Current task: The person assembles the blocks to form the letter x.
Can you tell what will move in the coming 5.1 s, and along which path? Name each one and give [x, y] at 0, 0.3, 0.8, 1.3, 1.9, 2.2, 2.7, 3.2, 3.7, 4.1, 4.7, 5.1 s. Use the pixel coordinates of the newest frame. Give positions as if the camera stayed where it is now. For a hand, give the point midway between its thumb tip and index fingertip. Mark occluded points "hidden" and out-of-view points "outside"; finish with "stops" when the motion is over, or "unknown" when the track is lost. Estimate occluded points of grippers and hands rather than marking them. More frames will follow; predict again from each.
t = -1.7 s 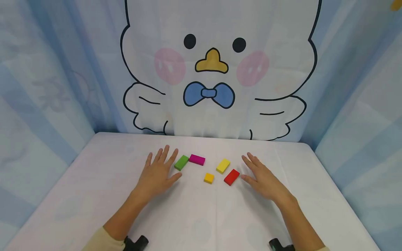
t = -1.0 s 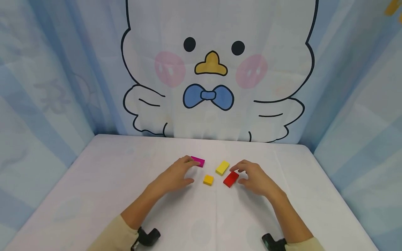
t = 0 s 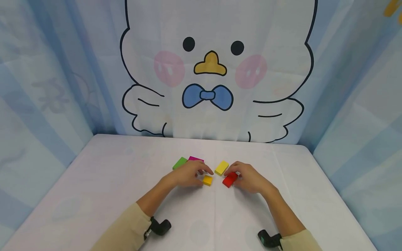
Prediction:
left hand: [210, 179] [211, 179] [212, 181] [212, 181] [208, 183] [208, 185] [208, 186] [205, 185] [195, 188] [196, 192] [197, 195] [197, 197]

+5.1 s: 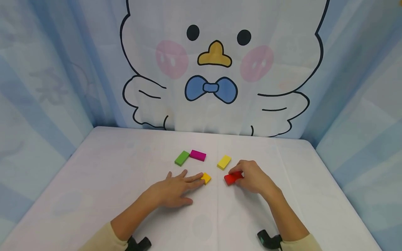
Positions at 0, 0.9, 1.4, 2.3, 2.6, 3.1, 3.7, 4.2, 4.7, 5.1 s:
red rectangular block: [233, 178] [229, 184] [226, 186] [226, 187] [226, 187] [225, 187] [220, 187] [217, 188] stops
right hand: [233, 177] [230, 183] [226, 186] [226, 187] [226, 187] [224, 186] [220, 187] [217, 188] stops

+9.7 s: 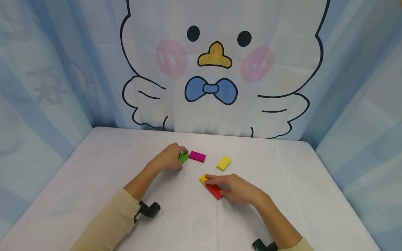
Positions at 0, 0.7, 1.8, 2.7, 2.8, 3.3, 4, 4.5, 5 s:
green rectangular block: [183, 158] [183, 161] [186, 175] [191, 185] [191, 185] [193, 187] stops
left hand: [186, 160] [186, 162] [191, 177] [195, 187] [196, 188] stops

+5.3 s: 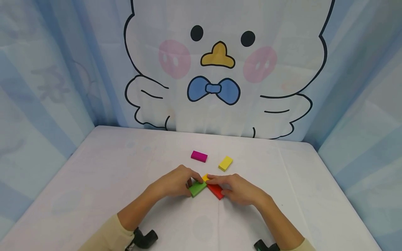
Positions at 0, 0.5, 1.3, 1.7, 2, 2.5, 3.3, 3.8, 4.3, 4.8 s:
left hand: [199, 189] [198, 188] [201, 180] [204, 185] [204, 186] stops

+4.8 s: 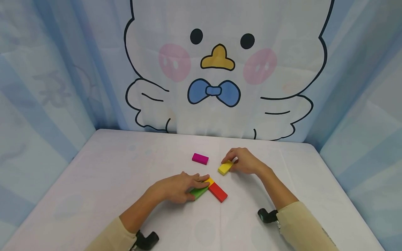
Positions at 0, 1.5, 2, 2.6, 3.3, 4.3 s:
yellow rectangular block: [225, 167] [218, 174] stops
right hand: [226, 166] [218, 173] stops

